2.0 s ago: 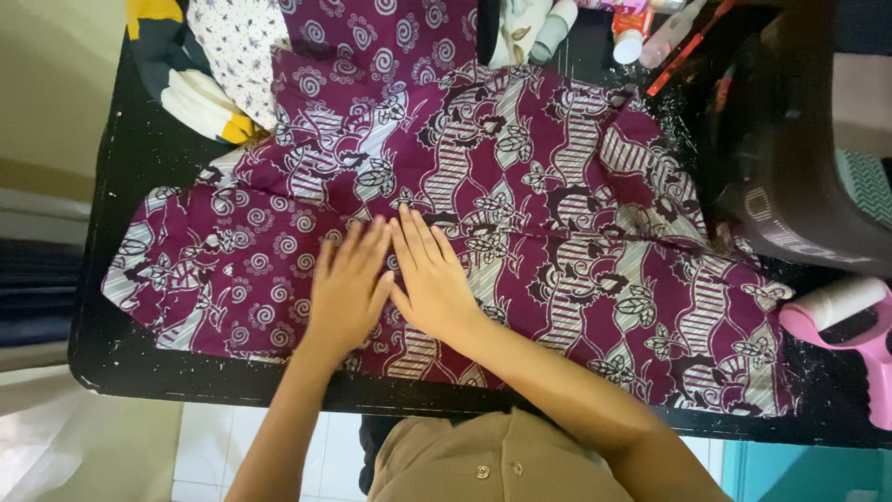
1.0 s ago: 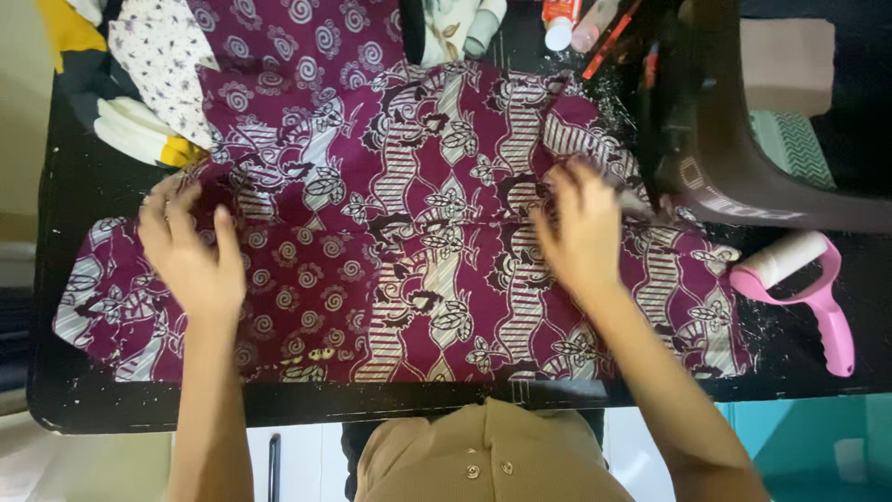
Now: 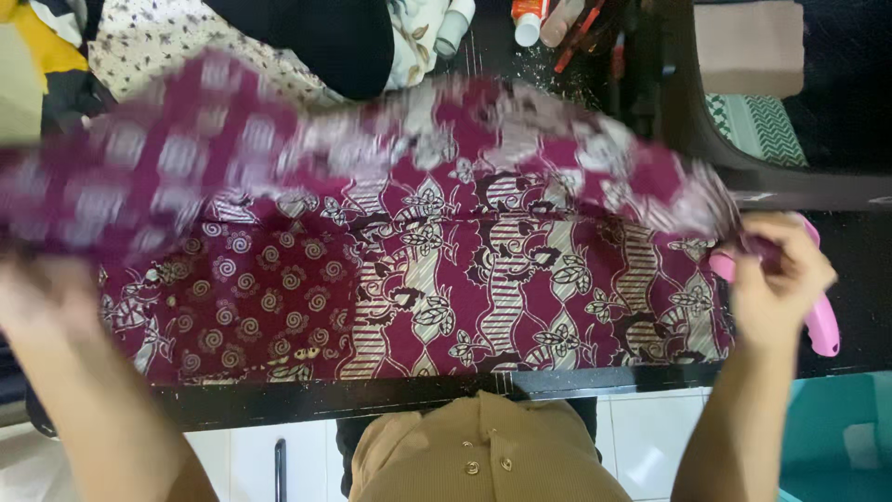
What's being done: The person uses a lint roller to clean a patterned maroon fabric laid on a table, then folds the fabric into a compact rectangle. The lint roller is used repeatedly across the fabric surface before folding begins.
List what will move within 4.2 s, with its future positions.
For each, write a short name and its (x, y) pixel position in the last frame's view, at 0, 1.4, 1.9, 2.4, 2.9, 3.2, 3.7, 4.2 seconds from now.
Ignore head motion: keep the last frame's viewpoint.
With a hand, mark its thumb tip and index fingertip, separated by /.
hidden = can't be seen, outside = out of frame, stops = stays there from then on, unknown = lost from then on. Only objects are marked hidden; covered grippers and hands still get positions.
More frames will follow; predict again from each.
maroon patterned batik garment: (397, 223) (390, 304) (380, 300) (386, 295) stops
left hand: outside/(35, 170) (89, 245)/(83, 241) (92, 249)/(84, 244) (193, 247)/(144, 217) (202, 267)/(169, 226) (186, 264)/(148, 236) (189, 343)/(147, 361) (165, 336)/(166, 332)
right hand: (742, 247)/(738, 238) (701, 228)/(706, 234) (698, 215)/(719, 218) (574, 255)/(601, 211) (612, 249)/(648, 206) (614, 244)/(650, 202) (381, 387)/(346, 373) (356, 334)/(319, 322)

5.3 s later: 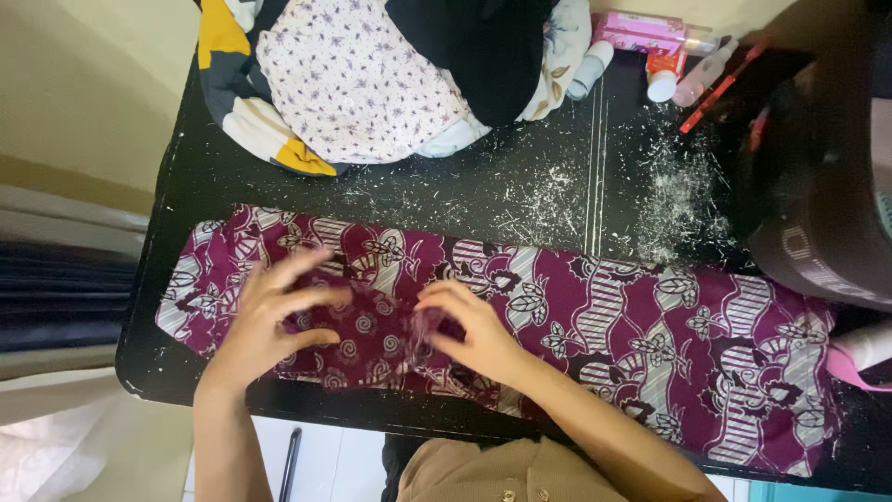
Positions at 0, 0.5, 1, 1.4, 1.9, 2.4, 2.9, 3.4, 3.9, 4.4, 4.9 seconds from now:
maroon patterned batik garment: (491, 318) (480, 329) (486, 330) (489, 329) (476, 318) (476, 318) (476, 318) (487, 314) (471, 318) (583, 330) (677, 334)
left hand: (336, 343)/(340, 296) (328, 350)/(324, 289) (278, 281)/(271, 285) (278, 294)/(261, 300) (388, 319)/(376, 270) (313, 282)/(285, 251) (397, 287)/(383, 241) (353, 260)/(337, 219) (527, 389)/(541, 300) (575, 386)/(601, 286) (691, 341)/(684, 281)
right hand: (429, 334)/(422, 311) (465, 283)/(455, 288) (433, 299)/(439, 287) (434, 301)/(445, 265) (414, 336)/(408, 281) (577, 325)/(590, 274) (733, 331)/(754, 289) (796, 348)/(808, 336) (766, 364)/(794, 377) outside outside

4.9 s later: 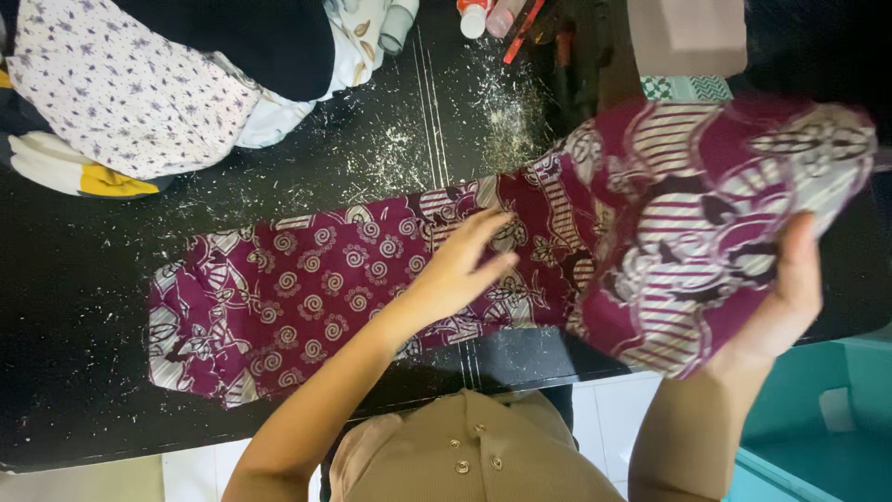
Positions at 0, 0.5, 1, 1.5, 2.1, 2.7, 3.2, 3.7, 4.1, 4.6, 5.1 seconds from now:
maroon patterned batik garment: (488, 265) (357, 295) (325, 292) (334, 288) (320, 290) (320, 294) (315, 296) (315, 296) (315, 296) (329, 298) (353, 247)
left hand: (517, 267)/(511, 211) (277, 314)/(287, 291) (189, 322)/(189, 297) (175, 308)/(149, 286) (180, 320)/(166, 324) (175, 351)/(164, 335) (382, 269)/(342, 219) (196, 281)/(149, 256) (329, 276)/(302, 235) (220, 322)/(145, 338) (255, 166)/(218, 142)
right hand: (805, 228)/(767, 180) (325, 363)/(289, 326) (419, 355)/(414, 282) (431, 349)/(414, 286) (441, 330)/(396, 301) (431, 346)/(409, 309) (379, 250)/(374, 208) (405, 236)/(412, 193) (359, 272)/(363, 220) (434, 225)/(444, 200) (472, 279)/(491, 269)

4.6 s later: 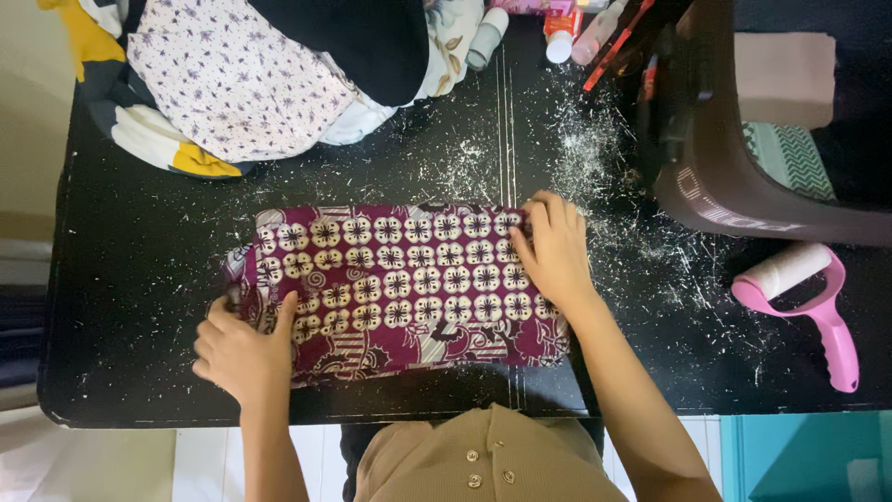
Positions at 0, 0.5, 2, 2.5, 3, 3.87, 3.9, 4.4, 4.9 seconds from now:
maroon patterned batik garment: (404, 290) (445, 244) (487, 257) (476, 252) (488, 254) stops
pink lint roller: (806, 301) (806, 301) (806, 301) (806, 301) (806, 301) (806, 301) (806, 301) (709, 301) (650, 273)
left hand: (294, 300)/(225, 306) (373, 155)/(345, 128) (412, 288)/(399, 302) (408, 283)/(405, 287) (484, 270)/(473, 222) (449, 248)/(425, 203) stops
right hand: (515, 231)/(528, 208) (548, 289)/(566, 281) (559, 290)/(559, 297) (546, 277)/(549, 263) (485, 265)/(472, 219) (711, 288)/(797, 272) (712, 290)/(793, 272) (633, 293)/(642, 264) (653, 296)/(668, 298)

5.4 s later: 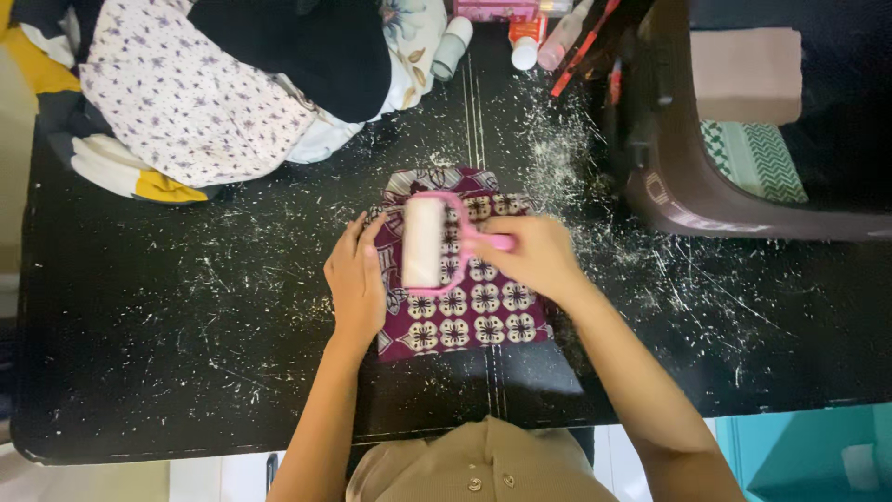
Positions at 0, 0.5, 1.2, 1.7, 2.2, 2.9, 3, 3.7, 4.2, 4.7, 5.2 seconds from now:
pink lint roller: (449, 243) (537, 252) (481, 275) (473, 291) (556, 299) (452, 244) (504, 246) (438, 288) (530, 291) (507, 295) (418, 294)
right hand: (477, 250)/(488, 238) (549, 254)/(562, 256) (500, 280)/(511, 280) (487, 292)/(518, 294) (572, 301)/(580, 303) (469, 246)/(489, 250) (520, 248)/(531, 252) (457, 291)/(480, 295) (545, 296)/(556, 299) (521, 300)/(530, 304) (435, 297)/(460, 292)

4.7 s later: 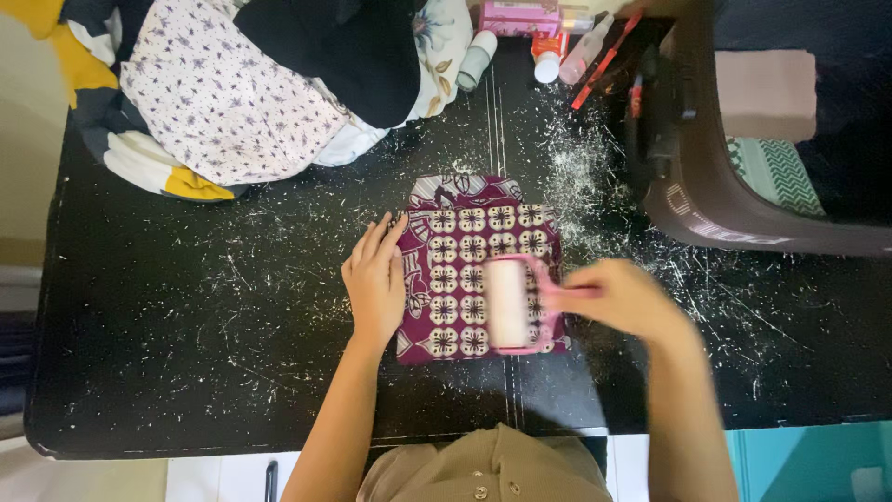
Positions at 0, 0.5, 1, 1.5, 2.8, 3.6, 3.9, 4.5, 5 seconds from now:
maroon patterned batik garment: (478, 272) (478, 272) (478, 272) (478, 272) (478, 272) (501, 281) (470, 297) (463, 293) (463, 293)
pink lint roller: (532, 300) (447, 296) (558, 270) (491, 252) (614, 278) (706, 275) (662, 274) (519, 323) (556, 213)
left hand: (396, 250)/(403, 219) (397, 248)/(403, 220) (401, 247)/(401, 219) (405, 250)/(401, 221) (446, 288)/(440, 255) (394, 258)/(422, 247) (398, 271)/(371, 229) (386, 271)/(394, 238) (477, 403)/(484, 361)
right hand: (547, 304)/(554, 310) (463, 299)/(485, 295) (570, 269)/(584, 270) (509, 250)/(522, 249) (639, 281)/(640, 298) (726, 295)/(715, 304) (684, 292)/(676, 289) (540, 329)/(544, 321) (550, 263)/(563, 239)

